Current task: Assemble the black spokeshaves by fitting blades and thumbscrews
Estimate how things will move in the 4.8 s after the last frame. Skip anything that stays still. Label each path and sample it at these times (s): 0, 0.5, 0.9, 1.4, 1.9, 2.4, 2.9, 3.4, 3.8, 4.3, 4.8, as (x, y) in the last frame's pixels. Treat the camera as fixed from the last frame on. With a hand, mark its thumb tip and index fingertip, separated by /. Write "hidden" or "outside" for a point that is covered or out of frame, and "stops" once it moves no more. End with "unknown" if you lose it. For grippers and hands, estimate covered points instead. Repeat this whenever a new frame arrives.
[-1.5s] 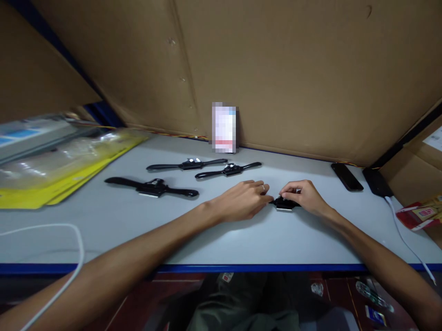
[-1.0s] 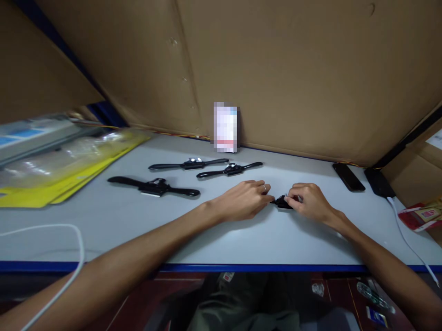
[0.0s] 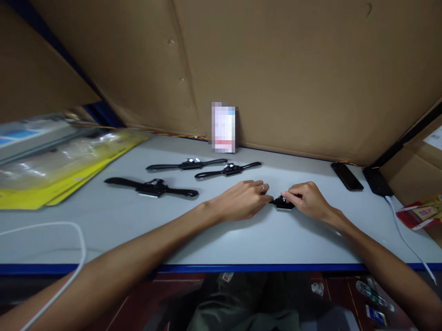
black spokeshave: (284, 202) (284, 202) (281, 201) (281, 201) (281, 201) (284, 202) (278, 202) (274, 198) stops
left hand: (263, 200)/(270, 201) (264, 200)/(271, 201) (262, 199)/(267, 201) (262, 199)/(268, 201) (262, 200)/(267, 201) (263, 201)/(267, 200) (270, 209)/(268, 200) (265, 203)/(257, 198) (266, 202)/(257, 201) (267, 203)/(266, 194) (268, 204)/(266, 194)
right hand: (281, 192)/(290, 207) (284, 187)/(295, 203) (288, 193)/(284, 195) (283, 191)/(286, 204) (282, 192)/(276, 197) (296, 207)/(294, 201) (289, 209)/(289, 204) (285, 203)/(272, 194) stops

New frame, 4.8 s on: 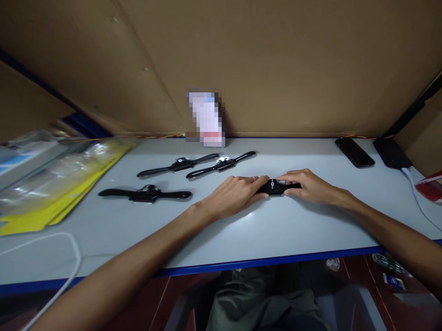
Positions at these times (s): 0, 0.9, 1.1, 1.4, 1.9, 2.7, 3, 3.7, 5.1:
black spokeshave: (274, 188) (274, 189) (274, 188) (276, 192) (276, 200) stops
left hand: (268, 195)/(265, 184) (266, 195)/(270, 179) (266, 194)/(268, 182) (268, 199)/(270, 188) (269, 205)/(275, 193) stops
right hand: (286, 191)/(272, 186) (286, 192)/(273, 179) (285, 191)/(272, 179) (279, 190)/(272, 187) (277, 197)/(273, 195) (276, 197)/(279, 195) stops

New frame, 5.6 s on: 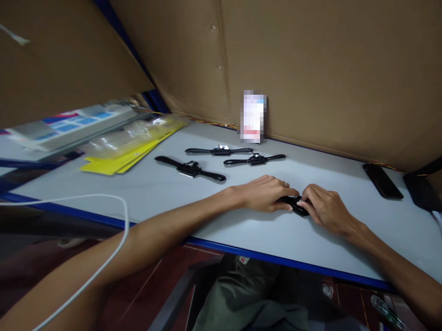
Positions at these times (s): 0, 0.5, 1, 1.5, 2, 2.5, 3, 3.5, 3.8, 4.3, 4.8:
black spokeshave: (300, 206) (300, 204) (300, 202) (300, 202) (301, 199) (301, 195) (310, 188) (330, 174) stops
black spokeshave: (257, 160) (257, 160) (257, 160) (257, 160) (257, 160) (257, 160) (255, 160) (263, 170) (288, 192) (294, 197) (294, 196)
left hand: (291, 208)/(296, 198) (291, 206)/(296, 197) (291, 205)/(295, 196) (292, 205)/(294, 196) (293, 203)/(293, 194) (295, 198)/(290, 188) (257, 169)/(265, 161) (265, 172)/(269, 169) (289, 194)/(300, 179) (290, 201)/(281, 191) (290, 202)/(281, 192)
right hand: (300, 200)/(305, 204) (301, 197)/(304, 203) (301, 196)/(304, 201) (300, 196)/(305, 201) (300, 194)/(304, 199) (302, 191)/(305, 193) (312, 183)/(314, 187) (331, 172)/(333, 174) (334, 170)/(336, 171) (328, 174)/(332, 172) (331, 174)/(332, 171)

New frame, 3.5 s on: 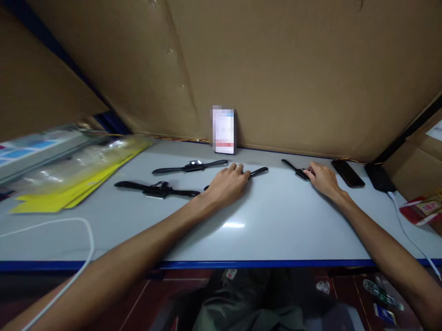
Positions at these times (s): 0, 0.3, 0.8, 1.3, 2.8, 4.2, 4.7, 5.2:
black spokeshave: (238, 179) (264, 196) (270, 200) (270, 199) (271, 200) (273, 202) (277, 206) (277, 208)
left hand: (242, 180)/(246, 177) (267, 197)/(276, 181) (269, 205)/(259, 197) (269, 205)/(260, 197) (274, 206)/(265, 200) (280, 205)/(267, 202) (280, 212)/(263, 207) (279, 213)/(262, 208)
right hand: (305, 171)/(307, 172) (308, 169)/(310, 169) (303, 173)/(307, 171) (305, 173)/(306, 170) (272, 196)/(277, 197) (276, 196)/(281, 200) (278, 202)/(284, 205) (280, 203)/(278, 208)

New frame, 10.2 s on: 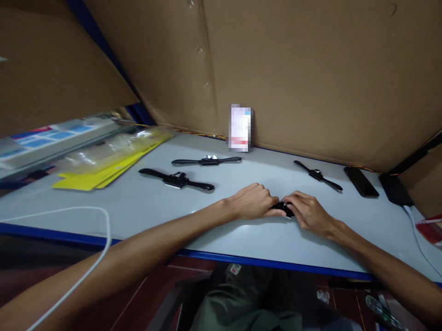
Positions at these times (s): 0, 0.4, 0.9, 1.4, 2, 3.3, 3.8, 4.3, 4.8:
right hand: (289, 205)/(281, 205) (289, 205)/(281, 205) (289, 204)/(281, 206) (296, 203)/(281, 200) (288, 202)/(280, 206) (291, 197)/(284, 201) (291, 196)/(283, 198) (290, 196)/(282, 195) (290, 197)/(283, 199)

